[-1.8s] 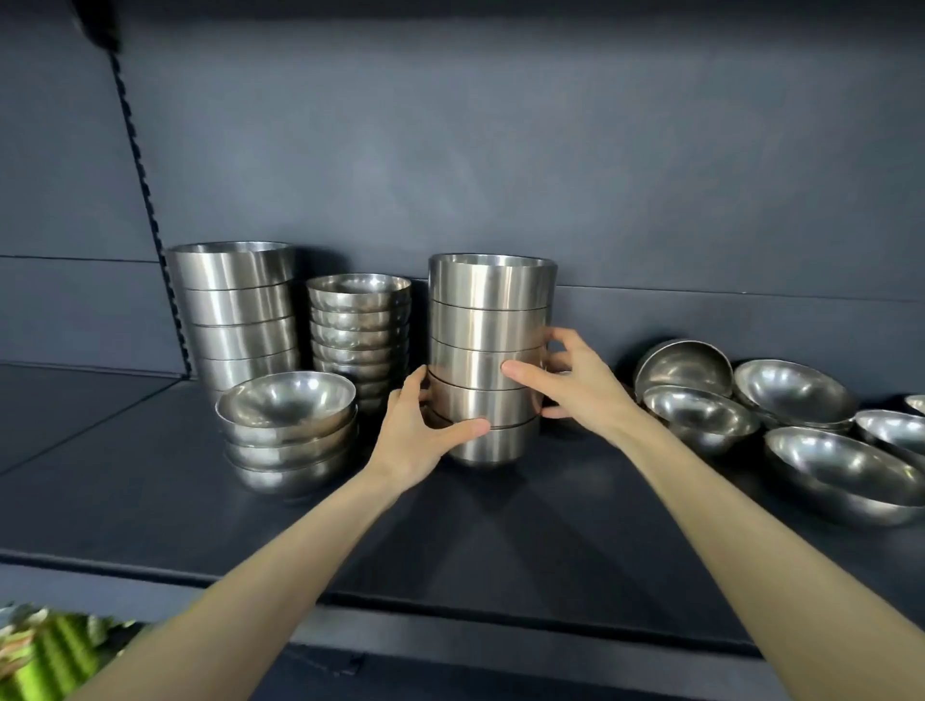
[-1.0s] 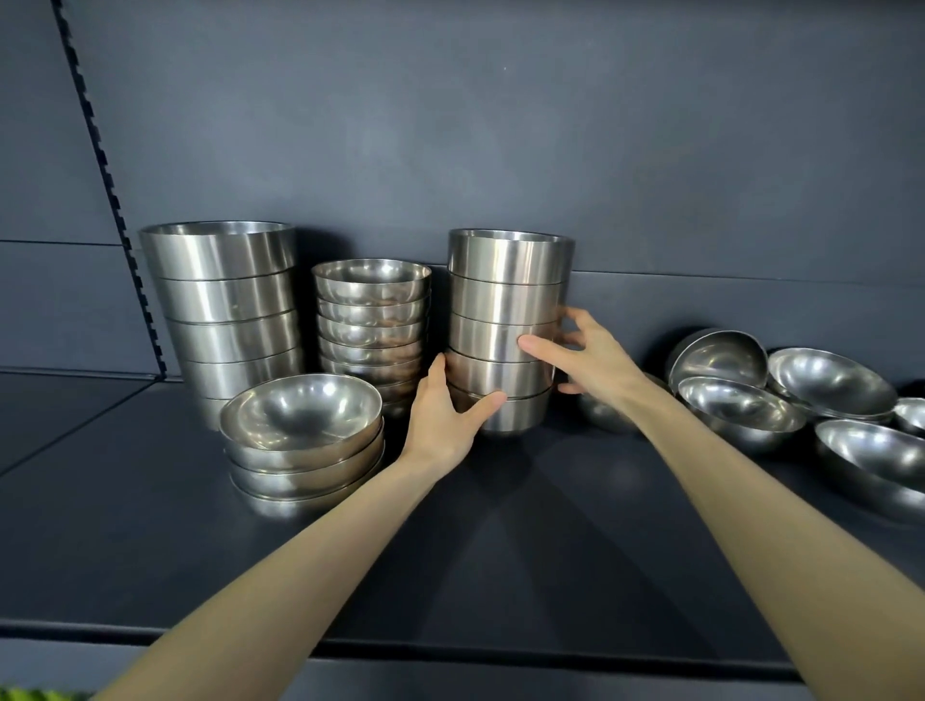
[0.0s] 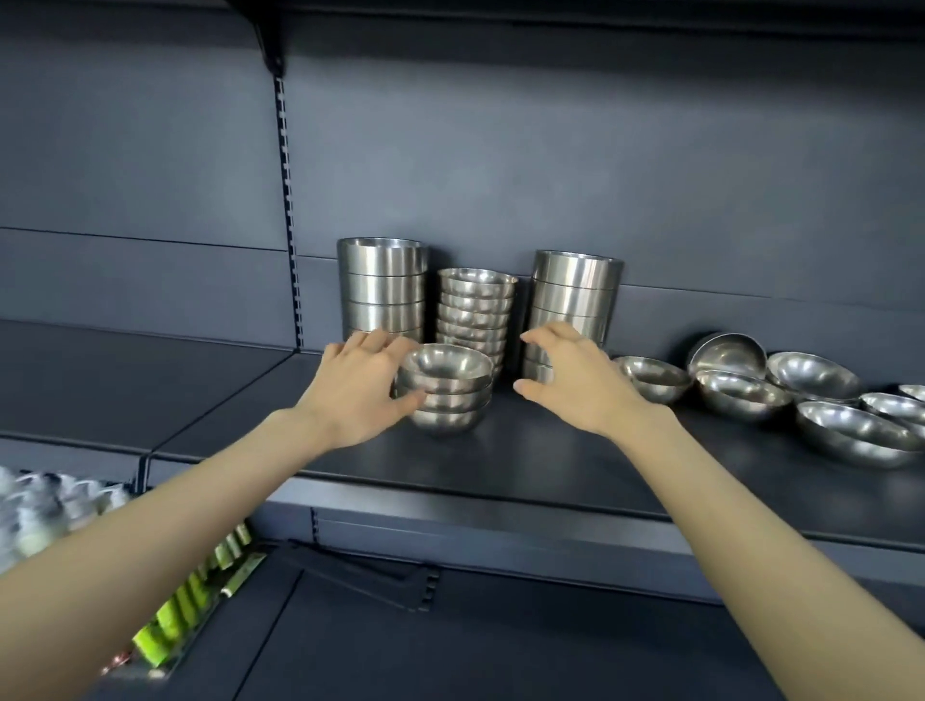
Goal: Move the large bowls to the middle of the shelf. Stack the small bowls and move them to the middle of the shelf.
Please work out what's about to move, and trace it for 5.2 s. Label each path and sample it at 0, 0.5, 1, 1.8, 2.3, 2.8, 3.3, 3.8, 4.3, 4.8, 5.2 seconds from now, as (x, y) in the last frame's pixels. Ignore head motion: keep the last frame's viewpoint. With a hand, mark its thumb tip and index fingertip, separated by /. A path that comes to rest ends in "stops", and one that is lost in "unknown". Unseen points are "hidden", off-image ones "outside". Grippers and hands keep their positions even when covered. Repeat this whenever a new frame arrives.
stack of three small steel bowls: (447, 386) (447, 386) (436, 382) (671, 374) (684, 341) (668, 344) (662, 353) (667, 361) stops
left hand: (426, 386)/(417, 334) (400, 424)/(390, 363) (417, 423)/(419, 380) (660, 422)/(625, 379) (680, 377)/(652, 341) (663, 377)/(623, 346) (655, 385)/(626, 359) (663, 395)/(641, 366) (665, 394)/(634, 368) (661, 396)/(627, 368) (653, 403)/(623, 380)
right hand: (515, 376)/(521, 327) (436, 391)/(484, 345) (434, 396)/(472, 371) (697, 393)/(707, 372) (708, 350)/(714, 338) (697, 352)/(695, 341) (684, 359)/(687, 349) (689, 370)/(690, 361) (688, 369)/(689, 363) (685, 369)/(689, 361) (703, 389)/(709, 360)

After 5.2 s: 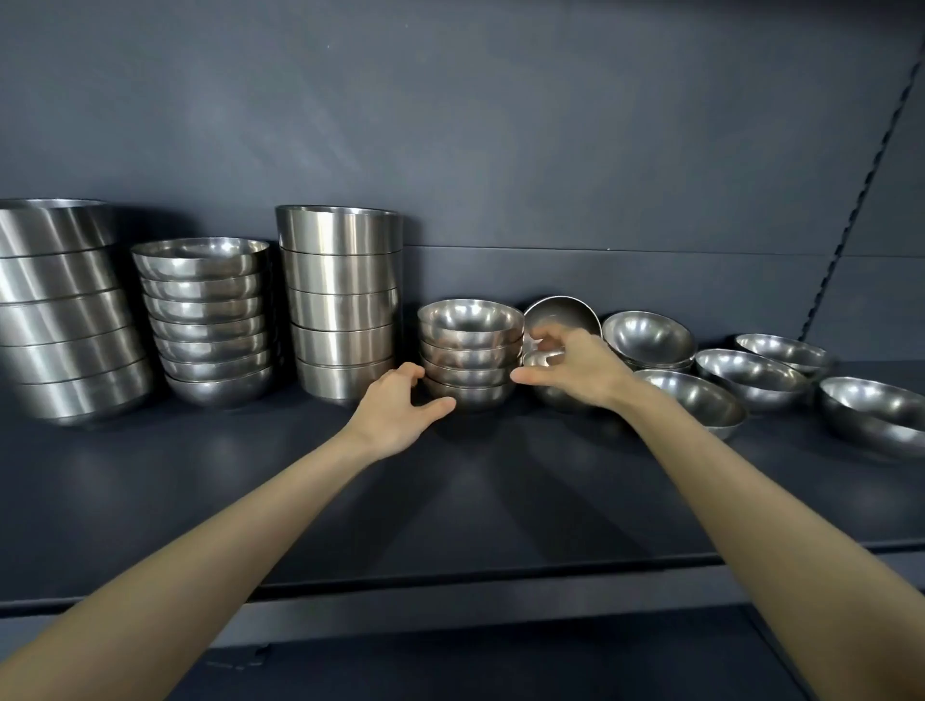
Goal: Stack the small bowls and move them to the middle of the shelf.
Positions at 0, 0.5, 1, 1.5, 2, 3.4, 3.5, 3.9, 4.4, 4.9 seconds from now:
small shiny steel bowl: (562, 317) (562, 317) (562, 317) (557, 325) (559, 313) (505, 271) (501, 274) (490, 280) (473, 274) (473, 299)
left hand: (452, 399)/(425, 370) (520, 361)/(507, 332) (561, 292)/(550, 270) (546, 310)/(536, 303) (544, 295)/(537, 285) (456, 278)/(455, 223) (456, 300)/(447, 223) (452, 311)/(432, 240) (444, 301)/(420, 254) (452, 324)/(438, 287)
right hand: (509, 374)/(525, 334) (596, 341)/(605, 302) (603, 311)/(609, 276) (585, 321)/(587, 317) (586, 297)/(585, 288) (558, 239)/(556, 219) (557, 244)/(553, 226) (540, 314)/(538, 238) (518, 294)/(520, 262) (517, 305)/(519, 290)

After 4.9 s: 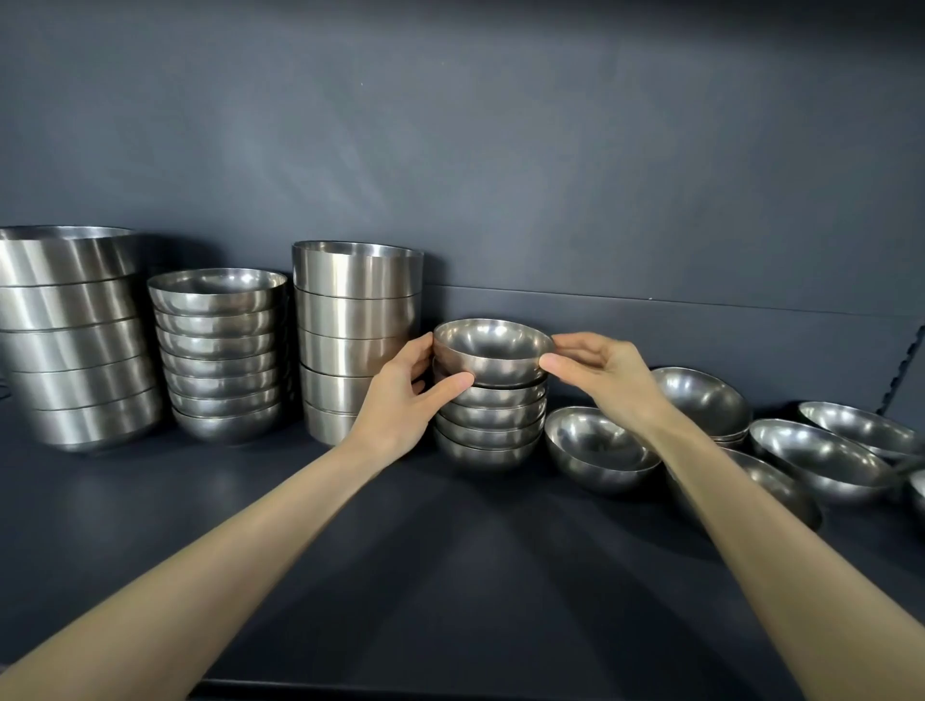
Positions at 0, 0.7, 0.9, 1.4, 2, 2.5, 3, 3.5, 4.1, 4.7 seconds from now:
stack of three small steel bowls: (490, 413) (490, 413) (490, 413) (489, 416) (489, 416) (489, 415) (499, 390) (598, 388) (608, 414) (609, 413)
small steel bowl: (488, 457) (488, 457) (488, 457) (488, 457) (488, 457) (489, 459) (496, 437) (592, 432) (604, 455) (604, 456)
small shiny steel bowl: (493, 351) (492, 357) (494, 357) (493, 356) (494, 356) (493, 356) (505, 329) (611, 325) (625, 352) (625, 352)
left hand: (468, 377)/(456, 335) (467, 394)/(451, 344) (475, 433)/(441, 367) (476, 432)/(448, 384) (476, 432)/(446, 383) (494, 462)/(442, 387) (505, 440)/(454, 363) (605, 436)/(562, 364) (613, 462)/(561, 376) (606, 461)/(564, 402)
right hand: (543, 360)/(545, 345) (540, 371)/(544, 350) (528, 396)/(542, 352) (520, 403)/(528, 376) (523, 401)/(531, 370) (513, 417)/(526, 368) (523, 390)/(544, 344) (629, 391)/(650, 351) (641, 412)/(662, 375) (639, 413)/(658, 377)

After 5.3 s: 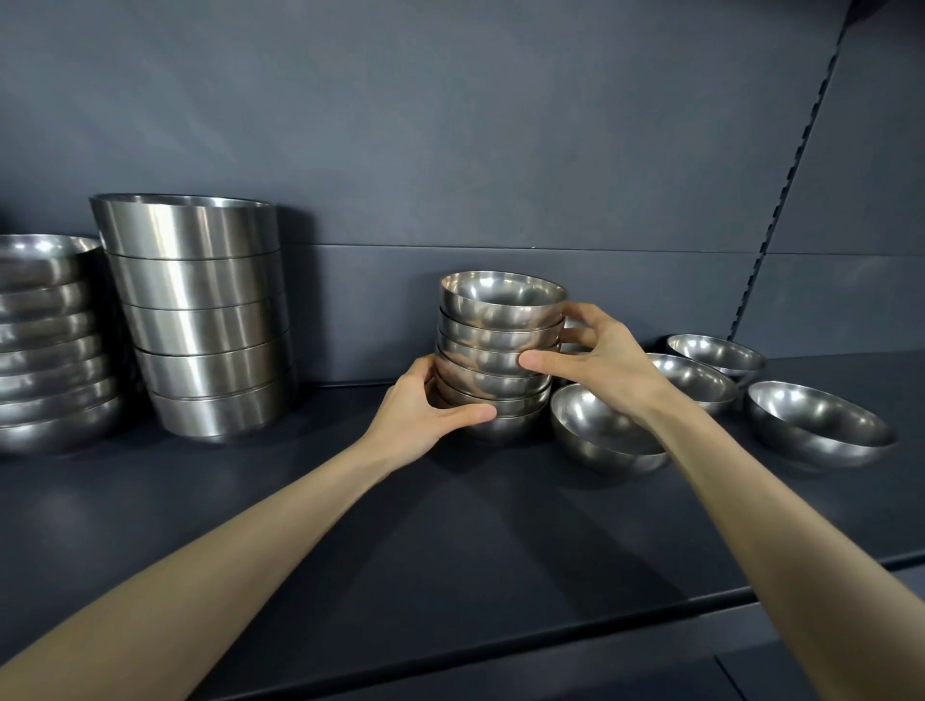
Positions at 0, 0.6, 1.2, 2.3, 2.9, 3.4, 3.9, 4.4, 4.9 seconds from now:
stack of three small steel bowls: (496, 361) (497, 360) (497, 358) (636, 348) (543, 355) (419, 326) stops
small steel bowl: (494, 405) (495, 404) (490, 404) (626, 399) (539, 406) (415, 372) stops
small shiny steel bowl: (503, 299) (503, 299) (503, 298) (649, 279) (550, 289) (422, 268) (411, 268) stops
small steel bowl: (500, 428) (500, 428) (498, 426) (639, 430) (548, 429) (420, 391) stops
small steel bowl: (606, 429) (606, 429) (606, 429) (606, 429) (556, 457) (413, 411) stops
left hand: (494, 413)/(464, 376) (495, 409)/(466, 373) (494, 431)/(451, 360) (643, 431)/(579, 346) (544, 435)/(499, 360) (415, 396)/(383, 331) (414, 394)/(382, 335) (399, 378)/(385, 350) (402, 376)/(385, 338)
right hand: (526, 360)/(542, 319) (523, 359)/(540, 315) (513, 390)/(530, 334) (679, 388)/(681, 320) (567, 392)/(582, 333) (430, 355)/(451, 307) (421, 350)/(445, 298) (429, 347)/(446, 302) (427, 332)/(450, 283)

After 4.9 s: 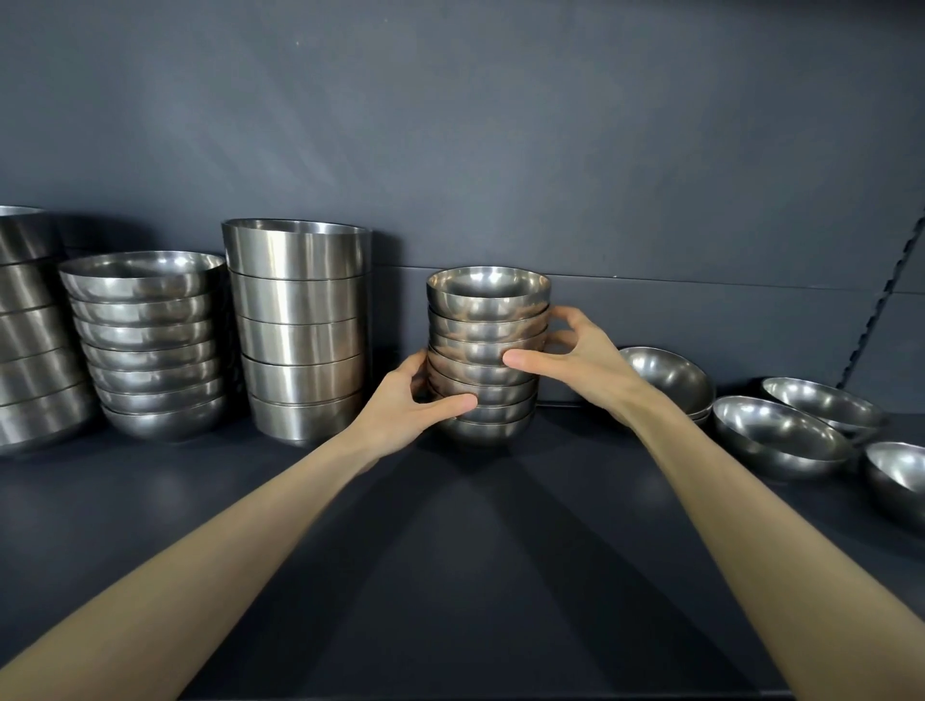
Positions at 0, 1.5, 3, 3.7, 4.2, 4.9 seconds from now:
stack of three small steel bowls: (487, 351) (490, 350) (450, 350) stops
small steel bowl: (484, 393) (488, 393) (456, 395) stops
small shiny steel bowl: (488, 292) (495, 293) (451, 291) stops
small steel bowl: (486, 413) (486, 413) (460, 415) stops
small steel bowl: (483, 432) (484, 432) (464, 435) stops
pair of nested small steel bowls: (669, 384) (669, 384) (669, 384) (656, 391) (662, 379) (797, 395)
left hand: (473, 400)/(459, 361) (481, 380)/(461, 341) (647, 439)/(609, 374) (657, 439)/(602, 376) (661, 420)/(618, 370) (792, 433)/(734, 374)
right hand: (503, 358)/(527, 310) (500, 346)/(527, 303) (731, 425)/(730, 378) (687, 417)/(691, 370) (696, 394)/(712, 351) (852, 400)/(870, 364)

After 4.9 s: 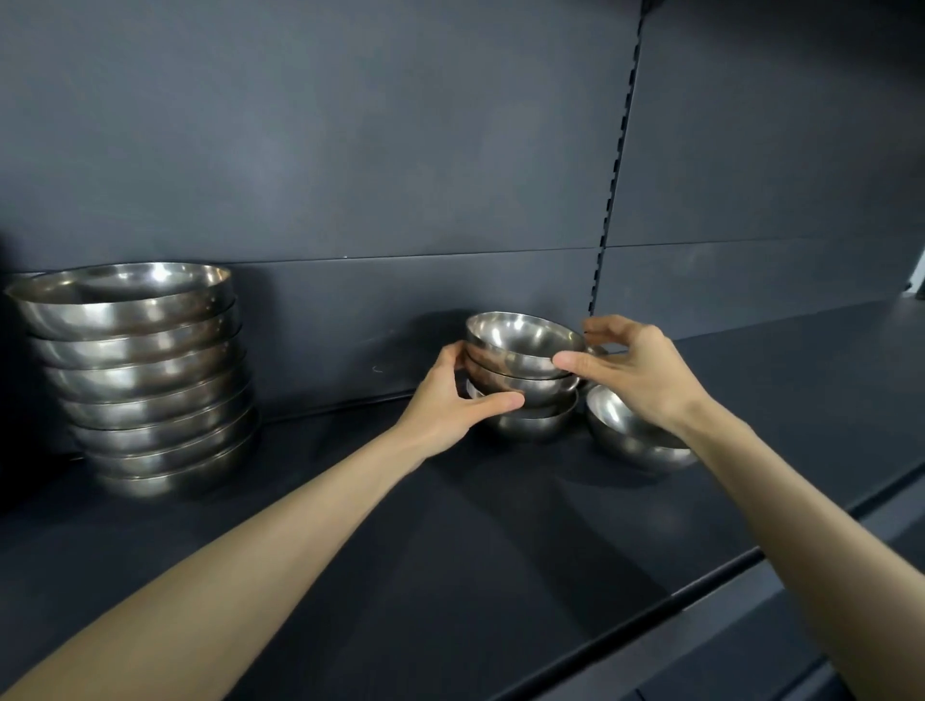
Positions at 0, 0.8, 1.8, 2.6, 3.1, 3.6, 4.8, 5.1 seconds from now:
pair of nested small steel bowls: (522, 357) (484, 374) (487, 354) (566, 309) (571, 322) (570, 324) (634, 287) (667, 336)
small steel bowl: (526, 418) (526, 418) (496, 408) (566, 346) (570, 357) (569, 359) (628, 334) (666, 389)
small steel bowl: (565, 361) (565, 361) (565, 361) (565, 361) (565, 361) (565, 361) (629, 361) (662, 416)
left hand: (520, 396)/(478, 344) (479, 422)/(457, 381) (480, 407)/(456, 356) (557, 352)/(537, 311) (565, 362)/(533, 321) (558, 365)/(530, 321) (612, 351)/(590, 309) (652, 404)/(618, 352)
right hand: (552, 356)/(575, 316) (512, 376)/(532, 336) (502, 370)/(523, 337) (582, 320)/(600, 298) (585, 329)/(602, 312) (580, 330)/(601, 313) (658, 315)/(679, 290) (691, 370)/(713, 338)

